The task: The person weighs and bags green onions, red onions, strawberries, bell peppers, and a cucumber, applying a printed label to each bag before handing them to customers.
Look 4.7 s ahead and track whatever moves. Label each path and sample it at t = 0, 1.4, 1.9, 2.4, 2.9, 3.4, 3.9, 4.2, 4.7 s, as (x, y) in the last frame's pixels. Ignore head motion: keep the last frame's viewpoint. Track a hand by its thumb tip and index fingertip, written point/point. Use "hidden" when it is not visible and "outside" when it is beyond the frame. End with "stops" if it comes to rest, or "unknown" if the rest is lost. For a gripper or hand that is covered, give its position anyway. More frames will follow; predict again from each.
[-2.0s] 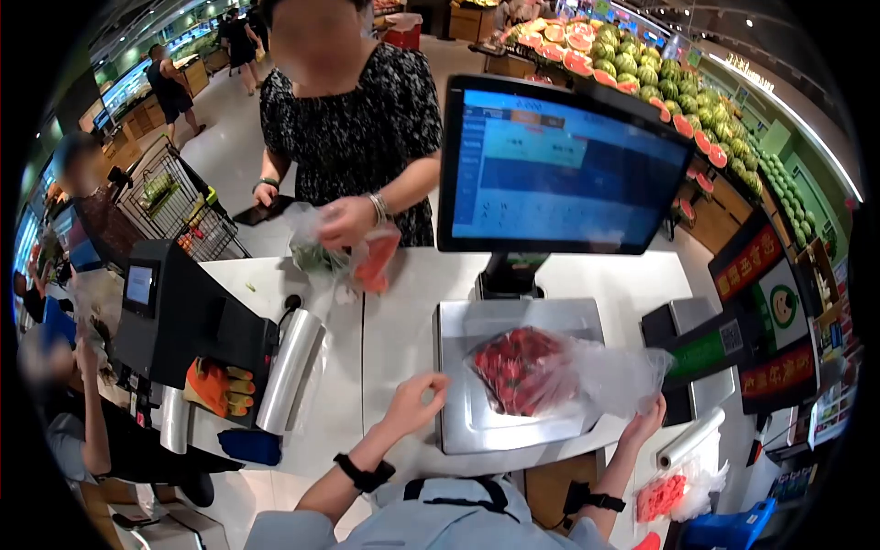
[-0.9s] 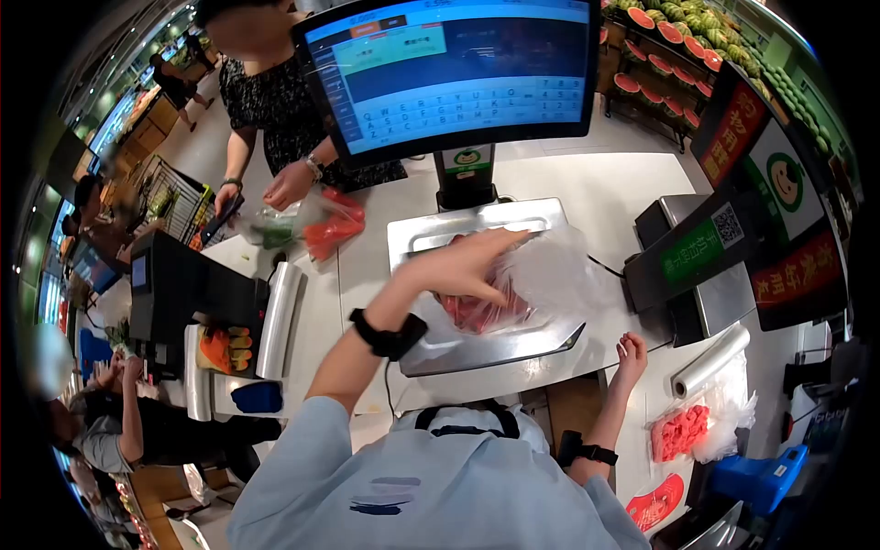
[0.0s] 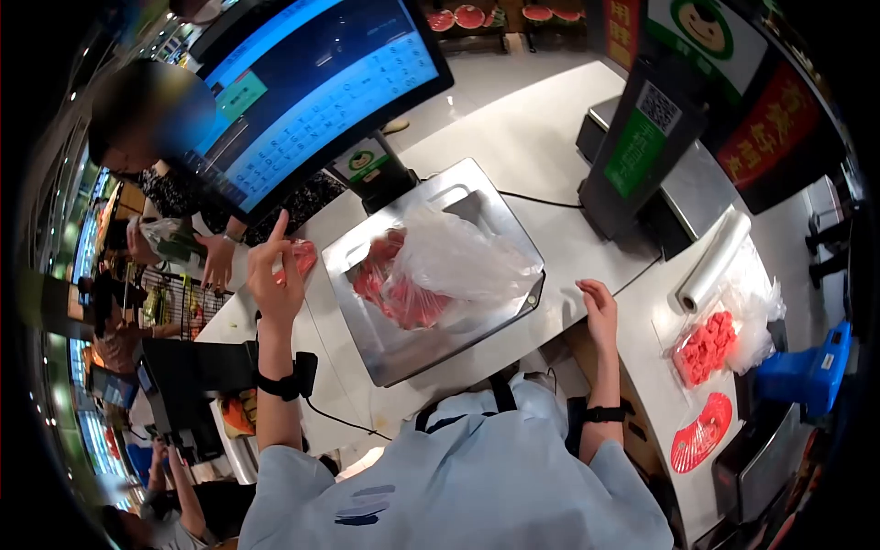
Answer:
clear bag of red fruit: (410, 279) (393, 298) (299, 429) (286, 444) (223, 443) (234, 472) (215, 470) (212, 473) (217, 446)
white printed price label: hidden (499, 282) (331, 365) hidden hidden hidden hidden hidden hidden
left hand: (286, 241)/(286, 241) (293, 241)/(313, 267) (193, 382)/(220, 406) (169, 427)/(199, 441) (176, 402)/(189, 410) (190, 443)/(178, 433) (169, 445)/(162, 442) (166, 447)/(159, 448) (161, 405)/(163, 401)
right hand: (586, 290)/(582, 281) (517, 273)/(516, 256) (332, 378)/(328, 326) (270, 349)/(271, 352) (296, 317)/(279, 333) (211, 453)/(215, 454) (202, 450)/(207, 449) (205, 451)/(211, 447) (205, 422)/(208, 415)

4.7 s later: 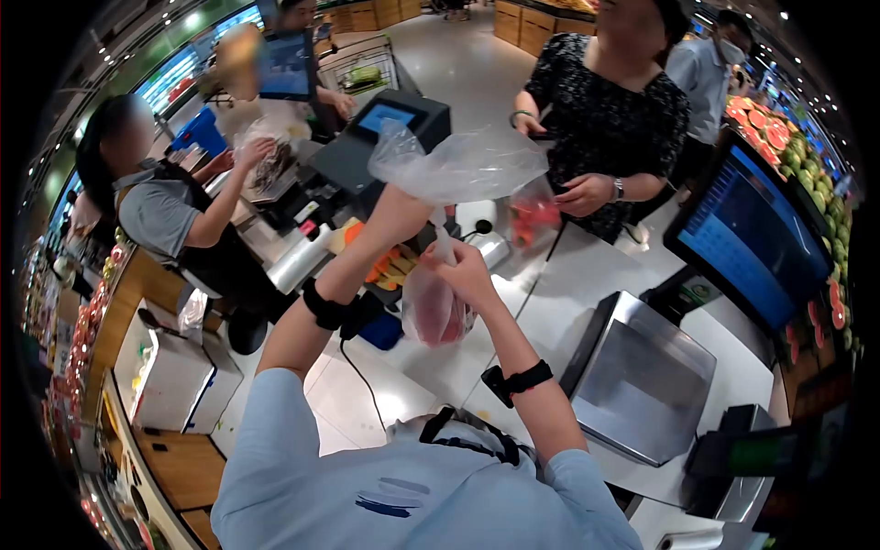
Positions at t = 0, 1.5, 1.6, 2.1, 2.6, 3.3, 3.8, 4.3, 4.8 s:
clear bag of red fruit: (439, 302) (649, 207) hidden hidden hidden hidden hidden hidden hidden
long green cucumber: hidden (718, 388) (718, 388) (702, 382) (666, 377) (676, 392) stops
roll of clear plastic bags: (484, 253) (484, 253) (484, 253) (484, 253) (473, 278) (469, 272) (478, 294) (500, 302) (477, 303)
left hand: (442, 189)/(447, 190) (580, 340)/(582, 328) (589, 348)/(591, 335) (567, 353)/(568, 337) (467, 298)/(458, 279) (459, 292)/(440, 270) (468, 289)/(449, 281) (486, 305)/(472, 295) (535, 368)/(535, 364)
right hand: (426, 254)/(428, 250) (713, 433)/(716, 427) (715, 425)/(722, 421) (690, 396)/(708, 386) (671, 419)/(688, 394) (672, 382)/(679, 374) (703, 207)/(721, 203) (533, 311)/(546, 302) (533, 325)/(566, 306)

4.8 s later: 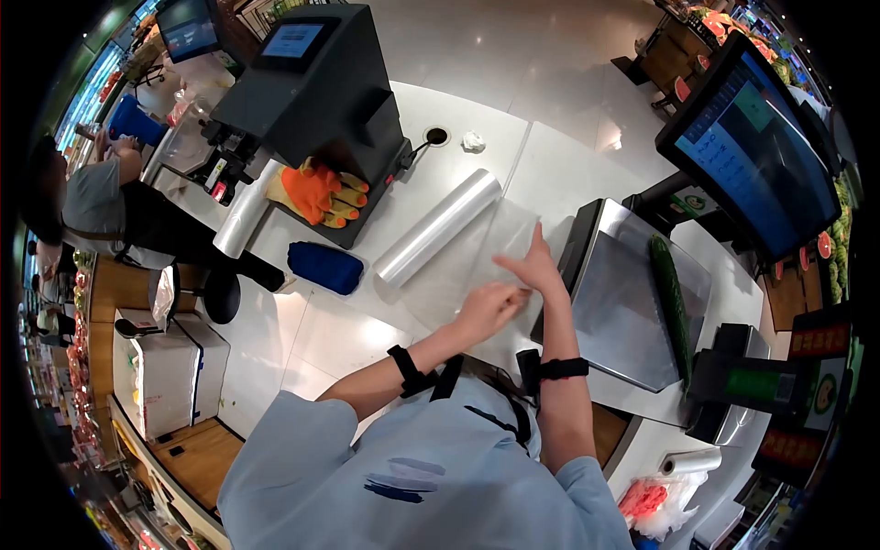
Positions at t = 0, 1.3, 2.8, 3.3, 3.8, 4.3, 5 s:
long green cucumber: (671, 305) (671, 305) (671, 305) (671, 305) (671, 305) (667, 304) (626, 251)
clear plastic produce bag: (474, 268) (508, 330) (610, 361) (629, 289) (630, 315) (644, 305) (667, 308)
left hand: (514, 300)/(514, 294) (497, 216)/(489, 178) (619, 284)/(610, 294) (552, 238)/(553, 224) (654, 332)/(633, 342) (648, 226)/(628, 236) (636, 414)/(654, 409)
right hand: (507, 247)/(543, 221) (551, 399)/(548, 394) (656, 366)/(638, 352) (699, 294)/(695, 280) (600, 268)/(596, 238) (678, 338)/(696, 321) (670, 306)/(650, 285)

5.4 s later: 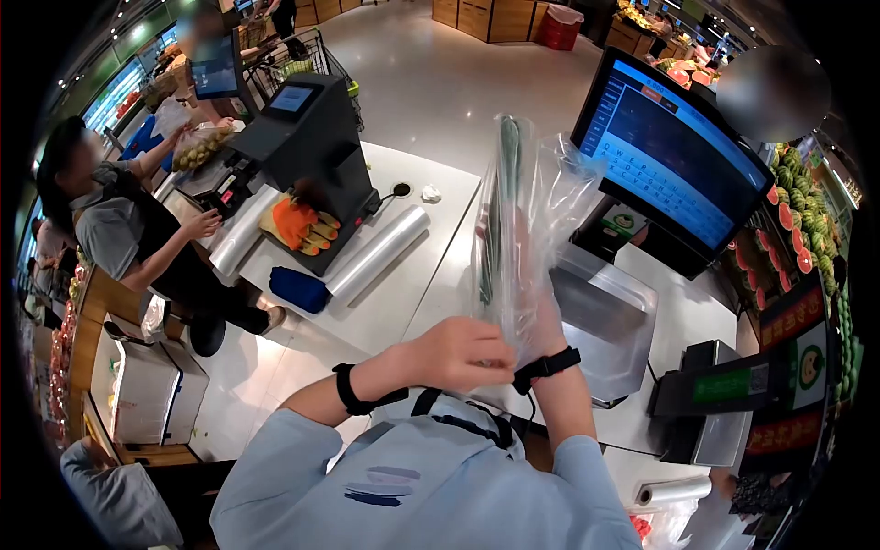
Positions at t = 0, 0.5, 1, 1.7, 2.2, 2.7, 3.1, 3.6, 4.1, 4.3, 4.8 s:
long green cucumber: (499, 213) (439, 196) (492, 174) (484, 185) (530, 228) (562, 245) (591, 308) (626, 375) (628, 414) (630, 424) (638, 429)
clear plastic produce bag: (520, 234) (500, 258) (444, 235) (493, 222) (530, 235) (545, 267) (578, 312) (615, 374) (609, 410) (611, 421) (616, 430)
left hand: (501, 368)/(512, 371) (495, 126)/(505, 84) (251, 216)/(284, 202) (457, 180)/(461, 165) (463, 233)/(468, 206) (504, 234)/(517, 211) (528, 306)/(539, 289) (585, 362)/(601, 346) (591, 392)/(607, 384) (595, 397)/(613, 401) (589, 394)/(614, 413)
right hand: (518, 208)/(498, 204) (460, 216)/(477, 187) (539, 217)/(534, 179) (660, 207)/(693, 171) (607, 242)/(616, 231) (608, 279)/(613, 254) (635, 323)/(637, 311) (641, 407)/(645, 389) (615, 443)/(633, 405) (609, 454)/(619, 427) (626, 408)/(628, 405)

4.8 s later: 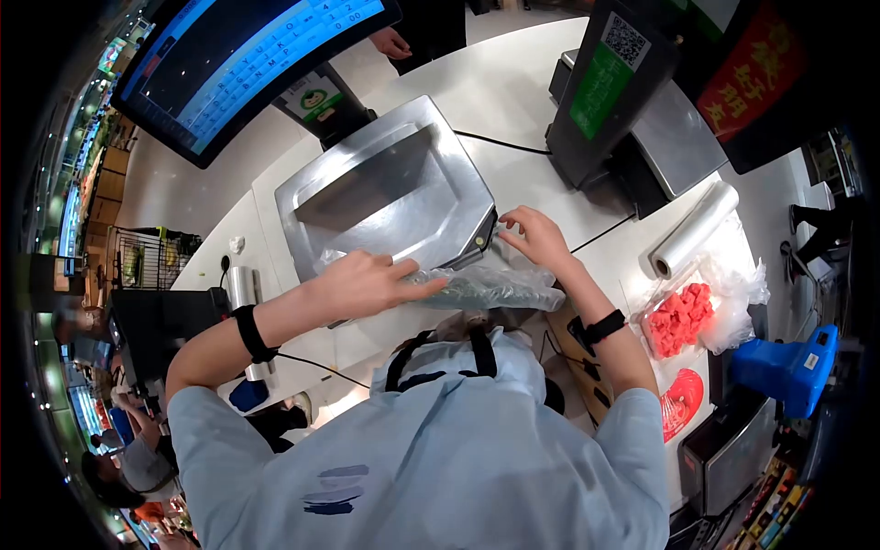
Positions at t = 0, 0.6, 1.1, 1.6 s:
long green cucumber: (461, 287) (438, 294) (413, 273) (456, 83)
clear plastic produce bag: (474, 287) (438, 295) (413, 275) (460, 83)
white printed price label: hidden (465, 282) (445, 272) (448, 79)
left hand: (395, 290)/(443, 280) (386, 288)/(428, 292) (372, 273)/(408, 280) (387, 93)/(418, 75)
right hand: (504, 230)/(507, 222) (479, 258)/(481, 265) (423, 288)/(437, 257) (515, 111)/(518, 95)

